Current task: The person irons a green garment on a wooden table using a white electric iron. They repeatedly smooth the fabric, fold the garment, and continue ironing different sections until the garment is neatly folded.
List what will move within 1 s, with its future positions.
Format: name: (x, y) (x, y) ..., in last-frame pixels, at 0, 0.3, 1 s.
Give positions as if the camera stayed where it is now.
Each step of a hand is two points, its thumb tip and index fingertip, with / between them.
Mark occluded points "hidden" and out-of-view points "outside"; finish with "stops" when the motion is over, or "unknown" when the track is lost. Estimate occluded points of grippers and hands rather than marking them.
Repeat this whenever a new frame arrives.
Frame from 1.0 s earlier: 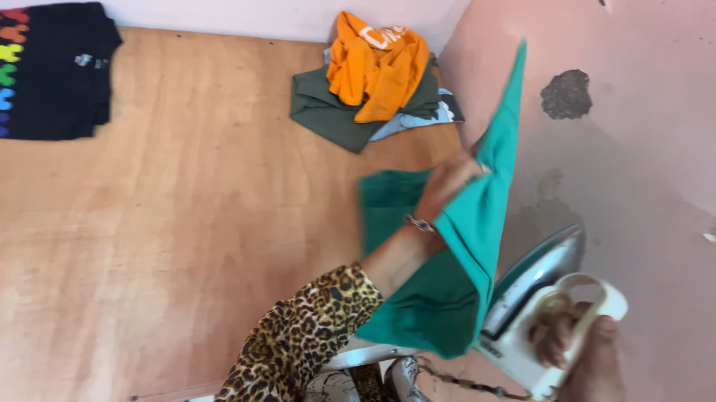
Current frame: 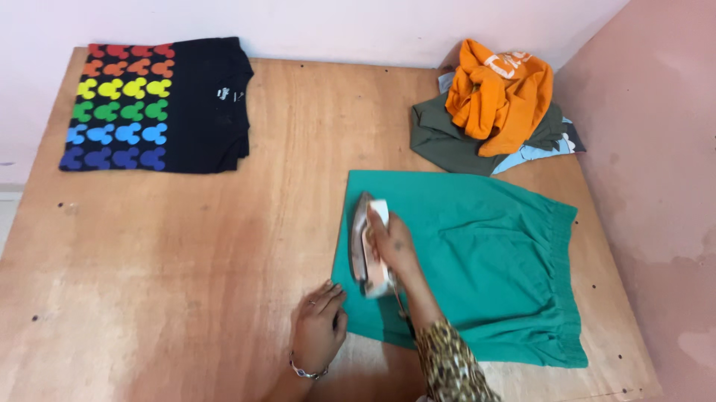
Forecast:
white electric iron: (370, 246) (368, 187) (372, 281)
left hand: (338, 308)/(341, 291) (333, 305)/(339, 292) (350, 289)/(354, 273)
right hand: (370, 208)/(370, 228) (374, 147)/(372, 175) (368, 256)/(376, 259)

